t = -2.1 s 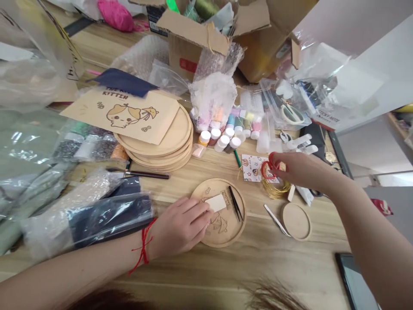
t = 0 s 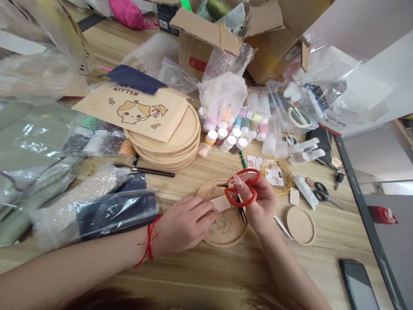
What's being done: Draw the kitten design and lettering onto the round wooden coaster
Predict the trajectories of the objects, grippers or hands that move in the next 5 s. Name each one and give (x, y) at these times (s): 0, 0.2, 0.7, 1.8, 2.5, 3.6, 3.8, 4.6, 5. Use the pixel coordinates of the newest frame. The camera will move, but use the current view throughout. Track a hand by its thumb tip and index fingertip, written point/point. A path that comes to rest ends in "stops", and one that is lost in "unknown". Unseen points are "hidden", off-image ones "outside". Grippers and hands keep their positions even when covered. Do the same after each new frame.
red-handled scissors: (239, 187) (239, 188) (233, 190) (231, 192) (232, 194) (233, 193) (236, 192) (263, 186) (267, 185)
black tweezers: (241, 210) (241, 210) (241, 210) (241, 210) (241, 210) (241, 210) (241, 210) (241, 210) (243, 200)
left hand: (209, 222)/(218, 215) (210, 222)/(218, 215) (210, 222)/(218, 214) (218, 216)/(216, 182) unknown
right hand: (238, 184)/(238, 187) (238, 183)/(238, 190) (229, 191)/(231, 192) (231, 194)/(228, 194) (232, 194)/(230, 195) (232, 197)/(229, 199) (236, 193)/(231, 196) (262, 186)/(257, 181) (241, 206)/(242, 201)

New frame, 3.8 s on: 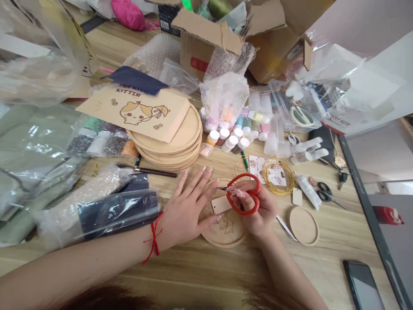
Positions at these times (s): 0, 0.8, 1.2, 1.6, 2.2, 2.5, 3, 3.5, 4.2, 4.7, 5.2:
red-handled scissors: (239, 192) (265, 186) stops
black tweezers: (244, 208) (244, 208) (246, 199) (244, 199) (247, 207) (245, 201) (248, 204) (252, 206) (259, 174) (255, 168) (253, 174)
small wooden tag: (221, 204) (221, 204) (221, 204) (220, 200) (217, 193) (219, 193) stops
right hand: (239, 193)/(234, 196) (265, 185)/(259, 181) (243, 206)/(244, 201) (242, 206)/(243, 203) (244, 208)/(243, 205) (242, 208)/(243, 206) (247, 211)/(245, 205) (249, 214)/(247, 205) (251, 165)/(249, 173) (238, 173)/(240, 175) (239, 177)/(239, 180)

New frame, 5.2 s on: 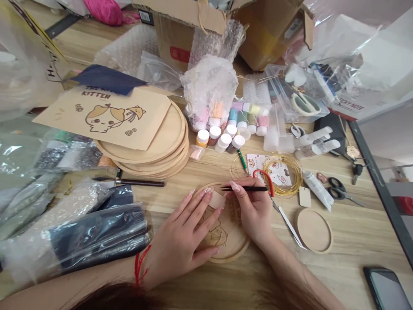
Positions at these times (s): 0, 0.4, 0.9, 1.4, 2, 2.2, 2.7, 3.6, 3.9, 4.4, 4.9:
black tweezers: (245, 189) (247, 191) (241, 190) (238, 190) (238, 190) (238, 190) (238, 190) (237, 192) (234, 192) (239, 189) (237, 190)
right hand: (234, 184)/(235, 186) (236, 185)/(237, 188) (229, 186)/(233, 190) (226, 188)/(230, 190) (227, 188)/(230, 191) (227, 187)/(230, 191) (228, 187)/(230, 191) (228, 190)/(229, 193) (225, 190)/(227, 194) (227, 188)/(231, 189) (226, 189)/(229, 190)

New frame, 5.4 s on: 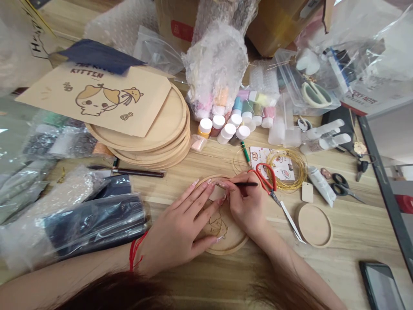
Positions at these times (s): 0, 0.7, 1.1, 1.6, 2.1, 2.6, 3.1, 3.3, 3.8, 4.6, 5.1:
black tweezers: (238, 184) (244, 185) (240, 186) (239, 186) (238, 186) (253, 179) (250, 178) (250, 178) (250, 177) (241, 184) (238, 186)
small wooden tag: (217, 193) (218, 193) (217, 193) (217, 193) (217, 192) (222, 207) (217, 193) (219, 191) (220, 191) (215, 193) (215, 193)
left hand: (218, 236)/(221, 201) (217, 236)/(222, 199) (217, 235)/(221, 200) (218, 235)/(222, 200) (216, 235)/(222, 200) (221, 251)/(228, 216) (219, 236)/(224, 201) (220, 234)/(226, 198) (223, 241)/(224, 197) (217, 238)/(221, 200) (217, 237)/(218, 201)
right hand: (228, 182)/(231, 185) (231, 181)/(234, 183) (228, 183)/(232, 185) (228, 183)/(231, 185) (227, 182)/(230, 185) (242, 173)/(248, 178) (238, 172)/(243, 178) (237, 171)/(242, 178) (239, 171)/(244, 177) (229, 181)/(231, 185) (226, 184)/(227, 186)

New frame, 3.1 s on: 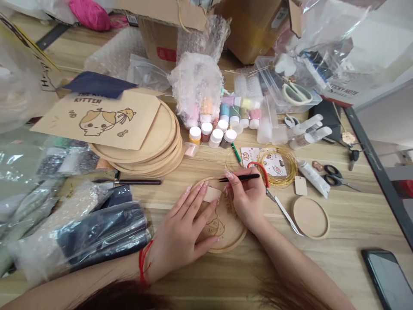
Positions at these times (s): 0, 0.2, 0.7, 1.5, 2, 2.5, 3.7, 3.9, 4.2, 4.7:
black tweezers: (240, 177) (240, 178) (240, 176) (232, 184) (230, 186) (226, 189) (229, 187) (228, 187) (226, 189) (233, 182)
right hand: (228, 172)/(234, 178) (228, 172)/(233, 178) (229, 172)/(235, 177) (222, 182)/(223, 186) (219, 185)/(220, 187) (217, 189)/(218, 192) (218, 184)/(219, 188) (218, 185)/(219, 188) (216, 188)/(219, 190) (221, 181)/(223, 184)

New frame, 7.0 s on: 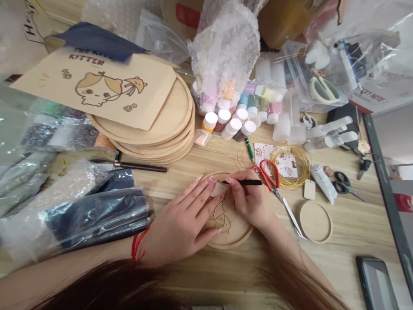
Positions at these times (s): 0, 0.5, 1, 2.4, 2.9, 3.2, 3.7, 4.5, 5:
black tweezers: (242, 182) (247, 177) (245, 176) (239, 178) (229, 185) (243, 177) (247, 179) (241, 182) (240, 183)
left hand: (220, 228)/(223, 195) (223, 230)/(224, 195) (221, 228)/(223, 196) (226, 230)/(224, 194) (227, 234)/(222, 194) (228, 235)/(225, 193) (220, 230)/(224, 198) (222, 231)/(223, 197) (224, 234)/(221, 196)
right hand: (231, 179)/(227, 180) (234, 175)/(232, 177) (232, 174)/(233, 178) (227, 178)/(223, 178) (221, 183)/(213, 183) (230, 176)/(228, 173) (234, 177)/(233, 182) (229, 181)/(226, 184) (228, 180)/(226, 185)

